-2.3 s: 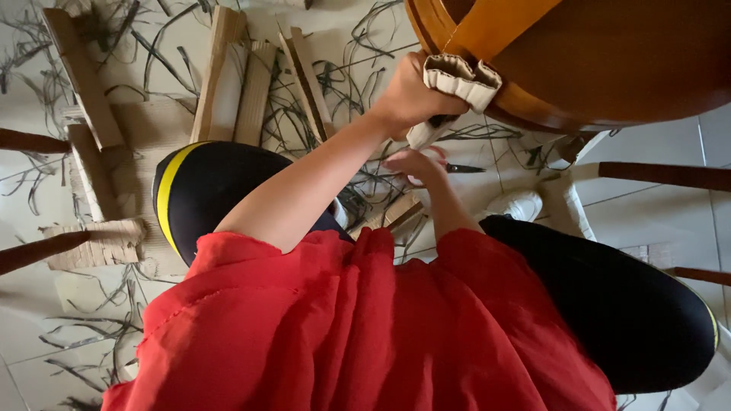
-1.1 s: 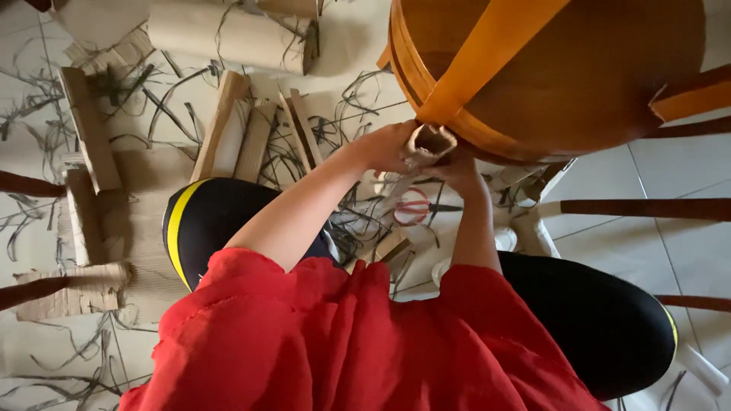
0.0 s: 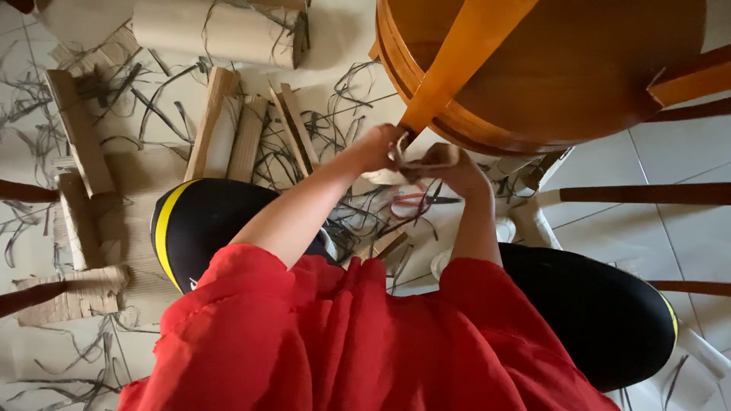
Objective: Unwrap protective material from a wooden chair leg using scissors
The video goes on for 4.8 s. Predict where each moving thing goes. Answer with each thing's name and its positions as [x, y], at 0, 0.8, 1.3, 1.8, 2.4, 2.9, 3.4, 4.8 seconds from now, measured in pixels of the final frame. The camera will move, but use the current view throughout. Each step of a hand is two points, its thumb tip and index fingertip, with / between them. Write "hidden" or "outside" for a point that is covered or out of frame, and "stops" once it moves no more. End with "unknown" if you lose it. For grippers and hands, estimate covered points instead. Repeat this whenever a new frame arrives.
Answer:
corrugated cardboard sleeve: [413, 163] [397, 136] [399, 136] [405, 123] [402, 132] [389, 143] [388, 143] [395, 134]
dark raffia tie string: hidden hidden hidden hidden hidden [419, 184] [396, 175] [407, 131]
left hand: [395, 171]/[402, 146] [399, 131]/[392, 119] [402, 138]/[407, 106] [429, 134]/[411, 102] [423, 139]/[408, 107] [403, 130]/[399, 104] [402, 123]/[399, 112] [392, 145]/[401, 145]
right hand: [408, 176]/[416, 159] [398, 158]/[412, 145] [409, 159]/[428, 143] [440, 154]/[448, 165] [410, 140]/[416, 125] [392, 144]/[414, 122] [394, 139]/[412, 116] [415, 121]/[421, 129]

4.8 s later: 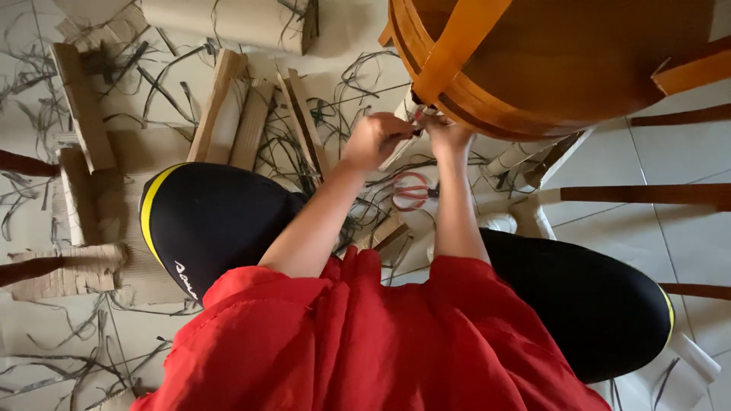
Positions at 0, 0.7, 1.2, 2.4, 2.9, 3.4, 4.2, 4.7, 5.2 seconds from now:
dark raffia tie string: [418, 123] [416, 139] [436, 127] [417, 130] [419, 132] [423, 127] [420, 120] [426, 123] [426, 126]
left hand: [402, 136]/[412, 136] [408, 129]/[411, 130] [418, 124]/[415, 124] [423, 142]/[416, 140] [422, 151]/[417, 150] [402, 134]/[412, 135] [392, 110]/[393, 108] [422, 123]/[422, 130] [424, 132]/[421, 128]
right hand: [426, 114]/[431, 122] [413, 122]/[418, 125] [432, 135]/[434, 134] [422, 131]/[429, 133] [429, 139]/[429, 145] [464, 129]/[454, 136] [479, 113]/[474, 134] [451, 127]/[457, 142] [436, 139]/[440, 139]

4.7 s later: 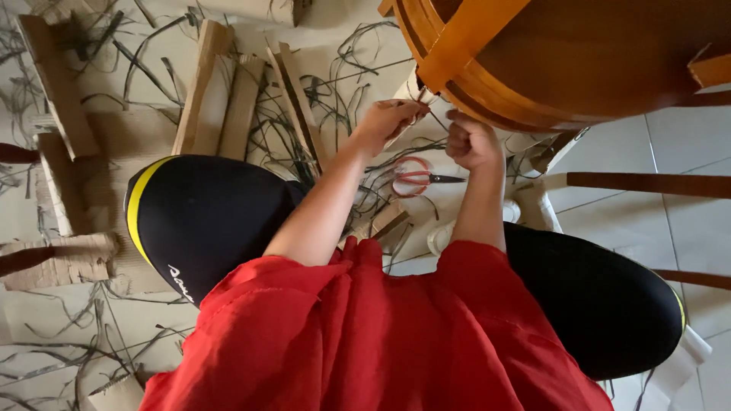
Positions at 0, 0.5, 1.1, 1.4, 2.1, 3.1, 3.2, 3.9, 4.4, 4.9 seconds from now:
dark raffia tie string: [426, 105] [427, 108] [421, 114] [420, 115] [424, 120] [424, 124] [427, 124] [419, 113] [418, 110] [417, 107]
left hand: [421, 105]/[421, 112] [423, 115]/[420, 111] [422, 114]/[422, 110] [423, 116]/[423, 110] [423, 121]/[424, 113] [421, 118]/[421, 114] [418, 115]/[420, 115] [412, 112]/[414, 118] [401, 107]/[403, 109] [397, 108]/[401, 111]
right hand: [452, 109]/[458, 125] [436, 121]/[440, 121] [428, 119]/[432, 118] [424, 117]/[433, 118] [424, 110]/[429, 107] [427, 109]/[434, 109] [426, 108]/[436, 107] [414, 127]/[420, 115] [428, 114]/[429, 115] [450, 105]/[457, 104]

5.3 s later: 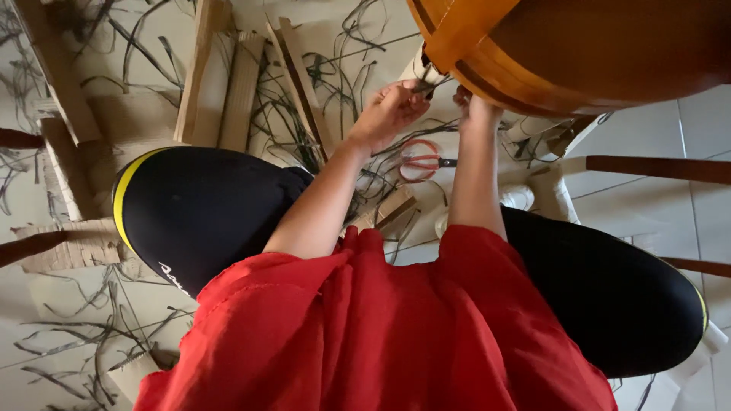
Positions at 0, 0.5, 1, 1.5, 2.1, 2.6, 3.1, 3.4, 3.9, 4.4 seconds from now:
dark raffia tie string: hidden hidden hidden [382, 162] [379, 164] [388, 159] [387, 142] [389, 127] [406, 107] [433, 129]
left hand: [407, 88]/[414, 82] [378, 69]/[392, 74] [390, 92]/[393, 89] [390, 100]/[394, 96] [390, 99]/[394, 96] [388, 104]/[395, 100] [381, 117]/[375, 123] [387, 113]/[386, 117] [379, 83]/[381, 79] [419, 109]/[408, 71]
right hand: [468, 78]/[473, 78] [448, 98]/[441, 110] [381, 172]/[377, 159] [395, 183]/[398, 182] [393, 183]/[385, 160] [395, 178]/[390, 154] [384, 130]/[379, 130] [401, 123]/[388, 108] [422, 122]/[419, 120] [443, 101]/[440, 103]

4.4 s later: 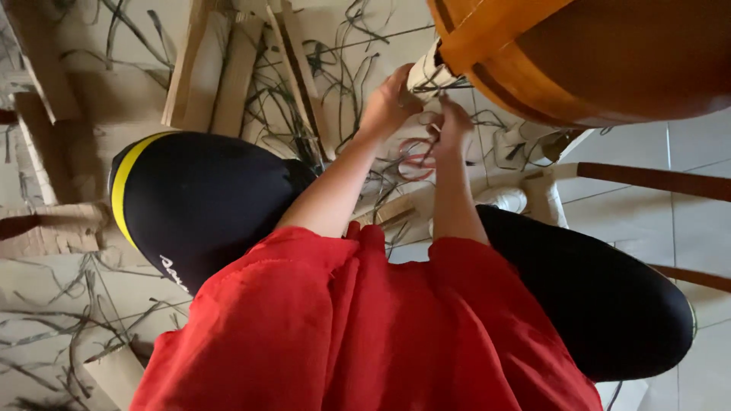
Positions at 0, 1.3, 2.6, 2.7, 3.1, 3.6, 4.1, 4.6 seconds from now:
dark raffia tie string: [434, 126] [417, 114] [407, 124] [407, 123] [410, 132] [415, 120] [409, 117] [408, 108]
left hand: [421, 105]/[414, 65] [405, 71]/[409, 65] [401, 131]/[400, 126] [400, 132]/[400, 128] [400, 159]/[402, 149] [407, 109]/[399, 115] [403, 111]/[395, 118] [403, 118]/[396, 111]
right hand: [446, 98]/[443, 100] [412, 104]/[422, 122] [420, 111]/[416, 119] [415, 109]/[414, 111] [401, 114]/[407, 113] [405, 119]/[413, 121] [409, 117]/[422, 125] [406, 124]/[416, 118]

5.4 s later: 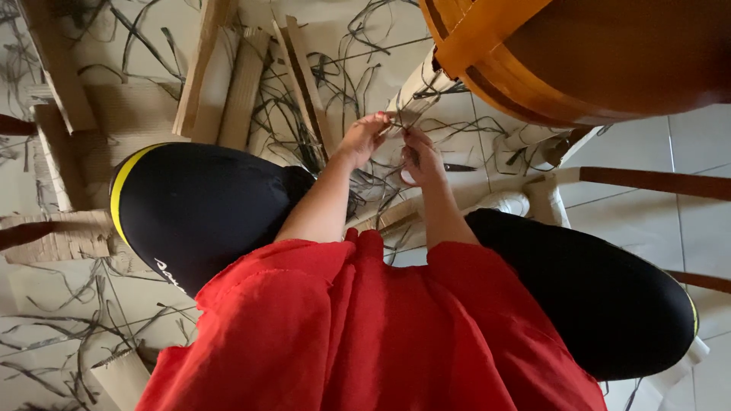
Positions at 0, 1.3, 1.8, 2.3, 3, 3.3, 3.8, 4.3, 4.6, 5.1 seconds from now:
dark raffia tie string: [402, 124] [419, 122] [422, 123] [417, 124] [410, 120] [407, 116] [410, 119] stops
left hand: [383, 119]/[386, 120] [412, 129]/[407, 135] [419, 120]/[415, 122] [410, 120]/[412, 125] stops
right hand: [407, 137]/[408, 129] [434, 117]/[436, 108] [426, 126]/[436, 122] [414, 137]/[420, 136] [421, 121]/[424, 114] [417, 118]/[421, 114] [418, 119]/[420, 118] [416, 122]/[418, 118] [419, 122]/[422, 128] [415, 134]/[418, 135]

